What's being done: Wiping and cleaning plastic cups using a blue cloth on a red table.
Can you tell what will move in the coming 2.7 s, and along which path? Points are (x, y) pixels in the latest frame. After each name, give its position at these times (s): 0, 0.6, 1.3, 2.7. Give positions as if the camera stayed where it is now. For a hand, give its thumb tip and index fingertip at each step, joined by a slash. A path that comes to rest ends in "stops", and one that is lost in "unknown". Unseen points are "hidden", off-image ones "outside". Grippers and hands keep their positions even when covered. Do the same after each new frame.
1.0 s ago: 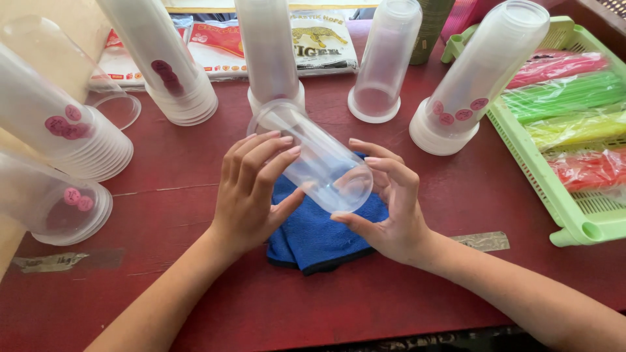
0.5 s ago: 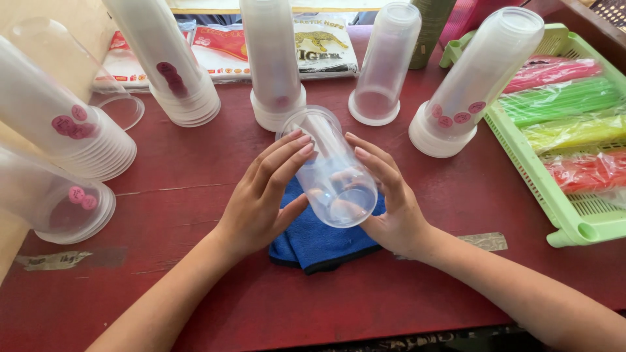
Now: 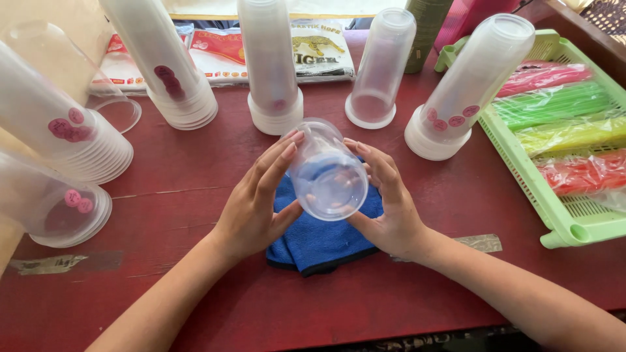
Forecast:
clear plastic cup: (326, 169) (315, 176) (312, 176) (326, 158)
left hand: (307, 198)/(294, 152) (303, 208)/(283, 147) (302, 208)/(281, 141) (279, 242)/(298, 157)
right hand: (339, 209)/(360, 152) (341, 204)/(354, 159) (334, 201)/(350, 156) (358, 184)/(352, 131)

